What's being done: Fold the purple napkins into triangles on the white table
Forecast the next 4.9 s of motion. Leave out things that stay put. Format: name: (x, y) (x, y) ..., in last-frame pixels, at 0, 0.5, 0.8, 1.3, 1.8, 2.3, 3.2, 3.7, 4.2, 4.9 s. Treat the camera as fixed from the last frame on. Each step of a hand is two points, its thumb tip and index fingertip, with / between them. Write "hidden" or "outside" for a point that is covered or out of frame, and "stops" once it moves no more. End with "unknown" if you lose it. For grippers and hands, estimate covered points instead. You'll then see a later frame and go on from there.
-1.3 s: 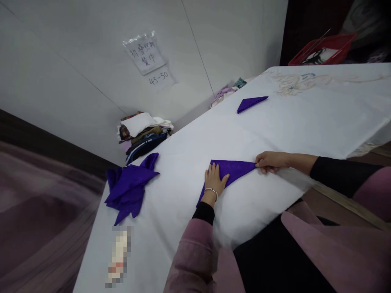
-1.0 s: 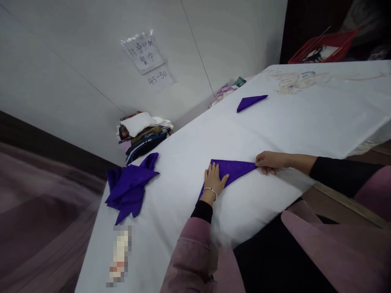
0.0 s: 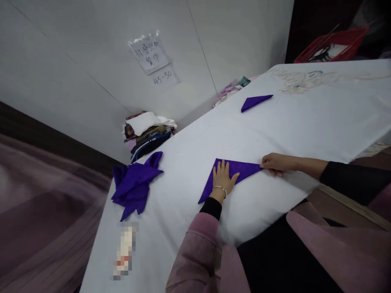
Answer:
right hand: (259, 167)/(264, 170) (263, 167)/(268, 168) (264, 168)/(268, 168) (236, 183)/(229, 167) (258, 184)/(250, 165) (237, 187)/(227, 168) (235, 186)/(227, 170) (235, 186)/(226, 168) (239, 185)/(227, 170) (239, 186)/(227, 169)

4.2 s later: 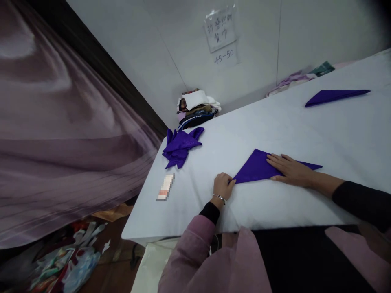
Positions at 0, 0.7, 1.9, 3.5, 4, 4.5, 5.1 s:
purple cloth napkin: (261, 168) (261, 168) (261, 168) (261, 168) (263, 168) (266, 172) (270, 170)
left hand: (233, 180)/(232, 182) (271, 169)/(261, 155) unknown
right hand: (271, 179)/(263, 160) (271, 179)/(263, 160) (314, 179)/(308, 156) (256, 173)/(253, 157) (259, 176)/(254, 161) (268, 186)/(254, 167) (263, 198)/(250, 179)

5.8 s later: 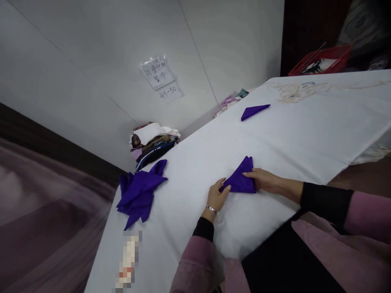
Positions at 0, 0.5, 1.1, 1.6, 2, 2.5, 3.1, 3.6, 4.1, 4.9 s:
right hand: (242, 176)/(240, 177) (245, 169)/(246, 167) (246, 163)/(247, 160) (246, 162)/(249, 161) (247, 162)/(247, 160) (248, 161)/(246, 155) (248, 160)/(248, 155) (248, 161)/(249, 159) (248, 158)/(248, 159) (236, 170)/(229, 161)

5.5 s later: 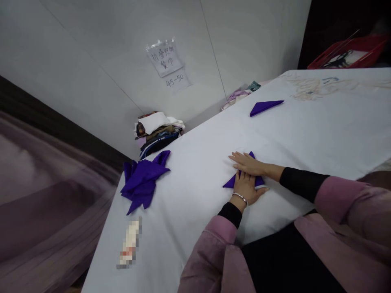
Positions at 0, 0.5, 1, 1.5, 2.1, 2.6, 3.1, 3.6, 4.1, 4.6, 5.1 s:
left hand: (270, 188)/(256, 169) (245, 193)/(231, 178) (223, 189)/(224, 186) (221, 188)/(225, 187) (220, 191)/(227, 190) (225, 190)/(226, 189) (221, 190)/(228, 191) (252, 180)/(238, 166) (252, 181)/(237, 168) (262, 179)/(245, 163) (265, 185)/(247, 166)
right hand: (233, 164)/(228, 155) (236, 171)/(229, 160) (236, 171)/(230, 160) (236, 171)/(230, 159) (236, 171)/(230, 159) (237, 171)/(230, 158) (236, 172)/(230, 159) (237, 171)/(229, 160) (240, 164)/(235, 155) (241, 163)/(234, 156) (253, 164)/(247, 151)

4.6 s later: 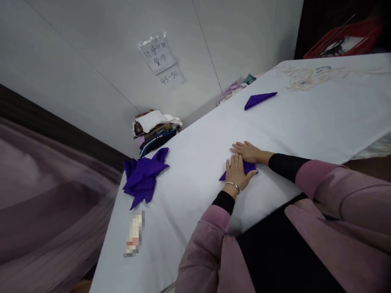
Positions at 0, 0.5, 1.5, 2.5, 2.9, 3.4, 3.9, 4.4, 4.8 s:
purple cloth napkin: (242, 167) (242, 167) (242, 167) (242, 167) (242, 170) (231, 167) stops
left hand: (255, 170)/(239, 156) (258, 176)/(242, 159) (261, 176)/(242, 160) (260, 177)/(242, 160) (229, 171)/(231, 164) (219, 167)/(216, 168) (253, 179)/(239, 164) (254, 181)/(239, 163) (221, 173)/(216, 166)
right hand: (236, 156)/(230, 150) (247, 157)/(241, 145) (241, 164)/(236, 153) (232, 153)/(231, 144) (231, 155)/(228, 147) (233, 158)/(231, 150) (235, 158)/(233, 147) (243, 176)/(232, 162) (243, 176)/(232, 163)

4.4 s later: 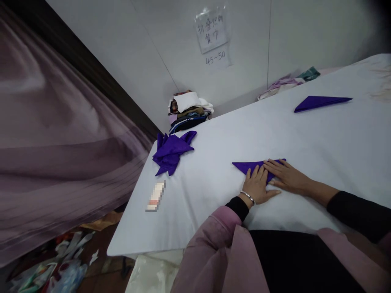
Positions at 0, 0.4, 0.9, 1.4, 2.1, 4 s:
left hand: (283, 193)/(269, 169) (245, 172)/(241, 164) (232, 165)/(234, 163) (232, 163)/(235, 164) (274, 198)/(271, 178) (245, 163)/(248, 161)
right hand: (269, 183)/(261, 165) (269, 184)/(261, 166) (270, 183)/(260, 167) (269, 183)/(260, 168) (269, 175)/(260, 168) (274, 165)/(259, 158)

